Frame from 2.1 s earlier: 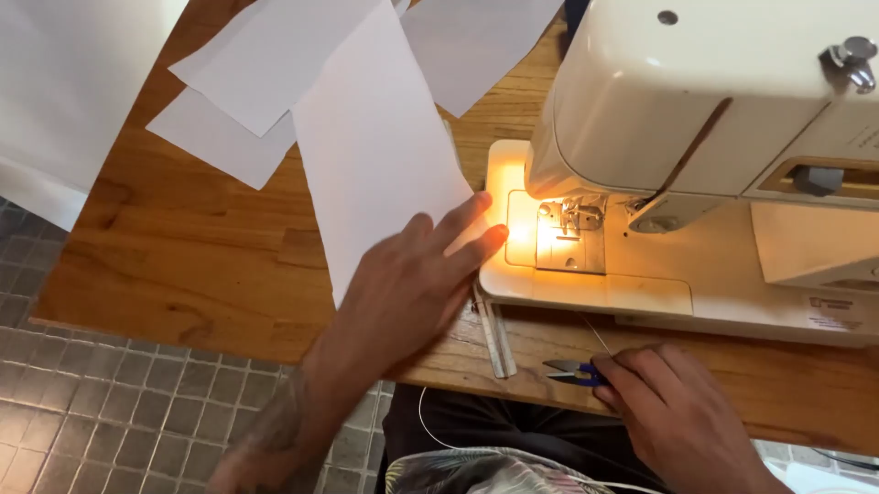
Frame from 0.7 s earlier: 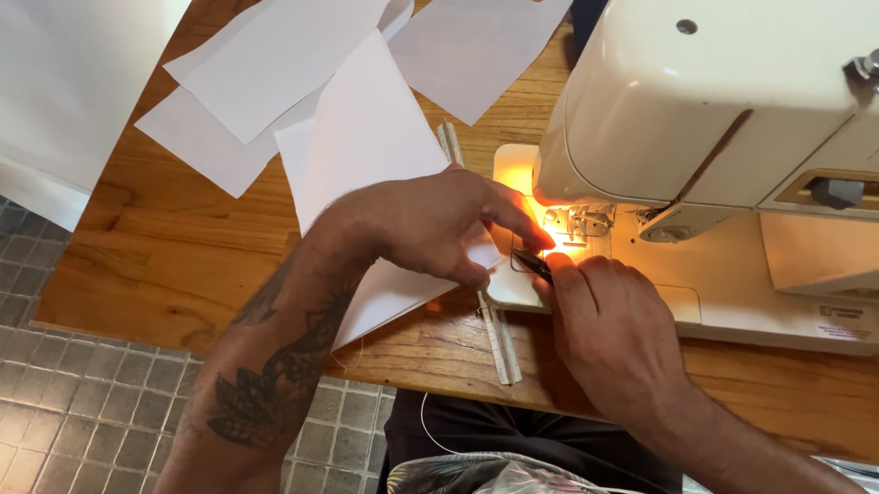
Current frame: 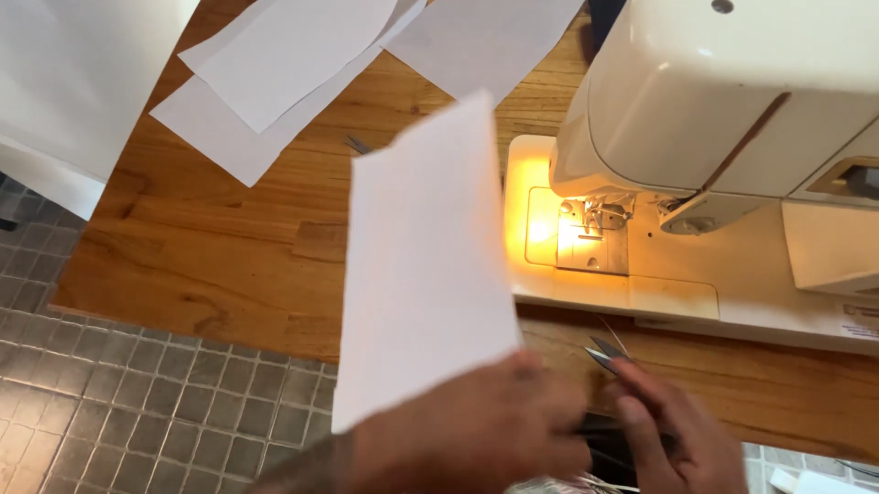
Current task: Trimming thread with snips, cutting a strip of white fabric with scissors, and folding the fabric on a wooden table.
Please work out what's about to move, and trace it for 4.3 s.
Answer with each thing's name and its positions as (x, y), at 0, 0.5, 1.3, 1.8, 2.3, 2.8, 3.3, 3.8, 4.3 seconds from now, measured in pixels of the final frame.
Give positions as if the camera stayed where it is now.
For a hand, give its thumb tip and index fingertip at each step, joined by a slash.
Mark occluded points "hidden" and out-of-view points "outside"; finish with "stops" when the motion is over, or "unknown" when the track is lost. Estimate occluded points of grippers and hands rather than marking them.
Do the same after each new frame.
white sewn fabric pouch: (426, 261) (468, 338) (353, 283) (341, 241) (347, 244) (193, 247) (269, 299) (335, 289) (346, 306)
blue thread snips: (614, 361) (637, 372) stops
left hand: (567, 442)/(561, 449) (384, 400)/(371, 386) (300, 343)/(240, 292) (398, 316)/(380, 239) (347, 332)/(317, 248) (93, 325)/(88, 295) (155, 155)/(148, 185) (332, 239)/(321, 187) (322, 250)/(302, 191)
right hand: (622, 396)/(616, 362) (543, 399)/(542, 411) (748, 393)/(739, 402) unknown

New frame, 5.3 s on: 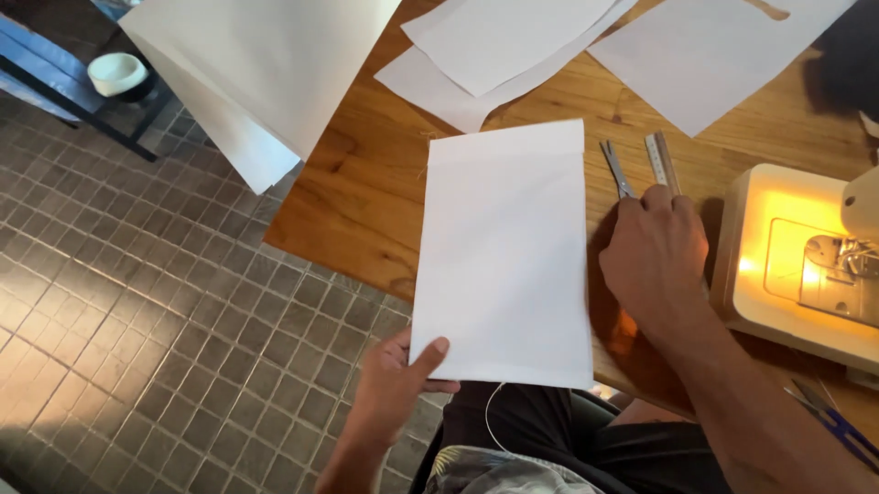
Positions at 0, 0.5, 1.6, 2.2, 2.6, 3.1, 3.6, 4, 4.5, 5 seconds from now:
white sewn fabric pouch: (504, 254) (482, 261) (498, 276) (501, 284) (505, 283) (504, 288) (512, 284) (513, 286) (508, 292) (522, 290)
grey-handled scissors: (621, 182) (629, 260) (588, 463) (592, 463) (595, 460) (601, 464) (610, 463) (601, 474) (605, 459) (610, 466)
left hand: (442, 336)/(447, 327) (454, 365)/(486, 366) (571, 406)/(571, 452) (576, 413)/(579, 435) (582, 412)/(581, 444) (592, 413)/(593, 430) (597, 410)/(606, 443) (598, 412)/(608, 432) (596, 419)/(604, 427) (580, 442)/(594, 409)
right hand: (640, 233)/(633, 235) (655, 316)/(648, 303) outside/(563, 486) outside/(561, 471) outside/(565, 477) outside/(573, 466) outside/(581, 460) outside/(576, 486) outside/(574, 467) outside/(575, 476)

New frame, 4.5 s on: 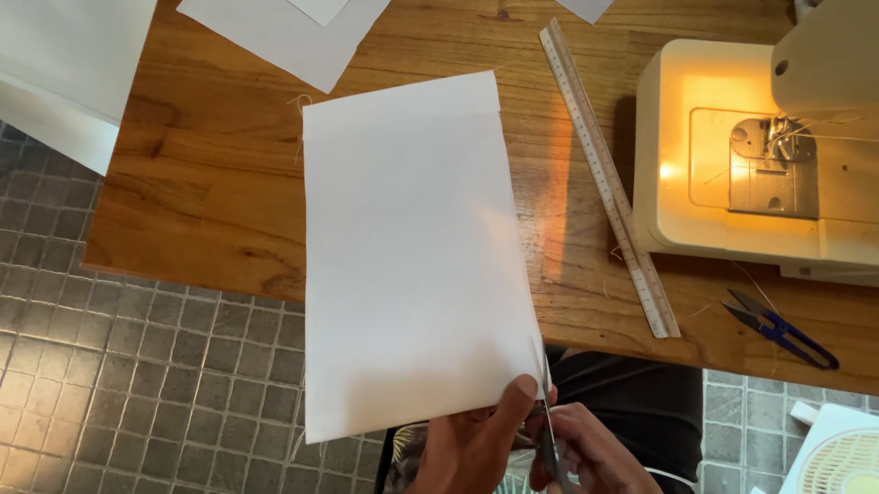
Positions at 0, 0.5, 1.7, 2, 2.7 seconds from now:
white sewn fabric pouch: (413, 257) (429, 250) (415, 270) (427, 256) (429, 282)
left hand: (530, 381)/(543, 382) (521, 402)/(526, 370) (507, 427)/(518, 391) (495, 374)/(484, 435) (505, 392)/(491, 455)

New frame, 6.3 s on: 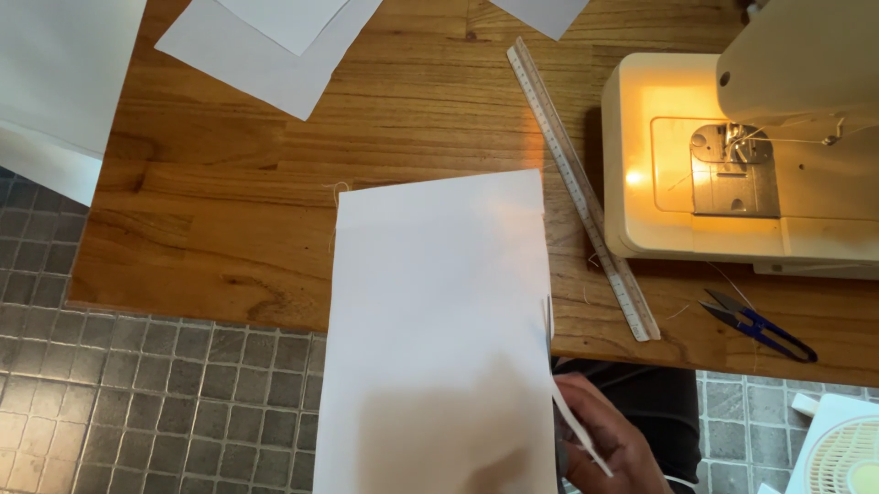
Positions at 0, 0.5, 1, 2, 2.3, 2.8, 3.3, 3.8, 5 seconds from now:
white sewn fabric pouch: hidden hidden hidden (455, 320) (458, 323) (441, 308) (438, 304) (439, 302) (448, 306)
grey-handled scissors: (554, 384) (550, 377) (553, 368) (590, 422) (598, 381) (581, 357) (573, 349) stops
right hand: (545, 433)/(523, 389) (550, 420)/(529, 378) (552, 411)/(533, 368) (605, 464)/(565, 413) (624, 461)/(569, 408) (588, 416)/(548, 390) (573, 413)/(545, 367) (568, 418)/(547, 374) (572, 408)/(547, 347)

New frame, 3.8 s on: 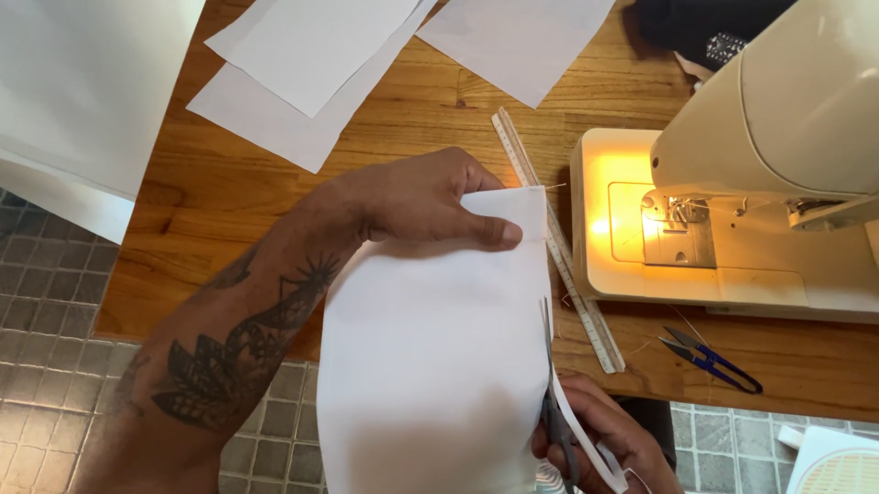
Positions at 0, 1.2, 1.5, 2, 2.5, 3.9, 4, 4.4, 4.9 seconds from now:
white sewn fabric pouch: (434, 343) (439, 347) (438, 348) (443, 341) (443, 345) (451, 365) stops
grey-handled scissors: (552, 387) (553, 383) (552, 381) (553, 371) (555, 372) (560, 350) (559, 346) stops
left hand: (517, 239)/(487, 251) (525, 267)/(488, 271) (524, 262)/(484, 267) (531, 280)/(506, 286) (534, 269)/(515, 278) (538, 298)/(494, 309) (539, 298)/(494, 308) (539, 288)/(513, 306) (533, 291)/(494, 312)
right hand: (547, 448)/(529, 408) (551, 439)/(531, 382) (542, 435)/(533, 382) (545, 420)/(536, 366) (544, 427)/(536, 370) (552, 401)/(531, 359) (549, 400)/(532, 361) (549, 401)/(533, 383) (544, 394)/(528, 369)

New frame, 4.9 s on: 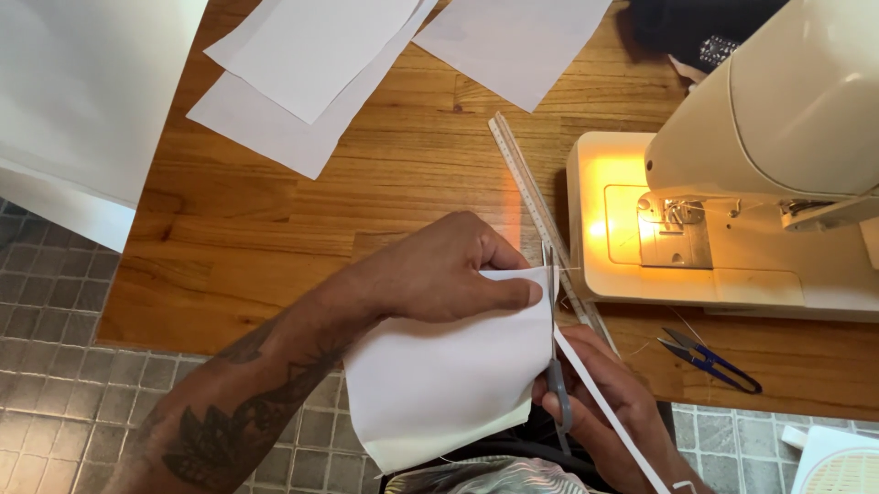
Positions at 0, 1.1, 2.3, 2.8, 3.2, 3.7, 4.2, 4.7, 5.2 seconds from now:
white sewn fabric pouch: (446, 368) (415, 346) (306, 204) (325, 223) (336, 258) (360, 282) (384, 288) (392, 289) (392, 286)
grey-handled scissors: (554, 343) (501, 278) (498, 244) (534, 342) (507, 433) (537, 448) (518, 447) (520, 445) (519, 439)
thin white fabric strip: hidden (582, 356) (617, 295) stops
left hand: (531, 292)/(492, 313) (482, 245)/(423, 253) (206, 279)/(201, 264) (292, 380)/(287, 388) (345, 378)/(370, 402) (446, 386)/(473, 392) (479, 397)/(486, 392) (489, 403)/(491, 419) (488, 398)/(489, 404)
right hand: (543, 394)/(527, 370) (496, 322)/(485, 285) (546, 261)/(505, 252) (529, 399)/(520, 332) (517, 487)/(500, 416) (527, 440)/(524, 464) outside/(495, 452) outside/(496, 447) outside/(499, 443)

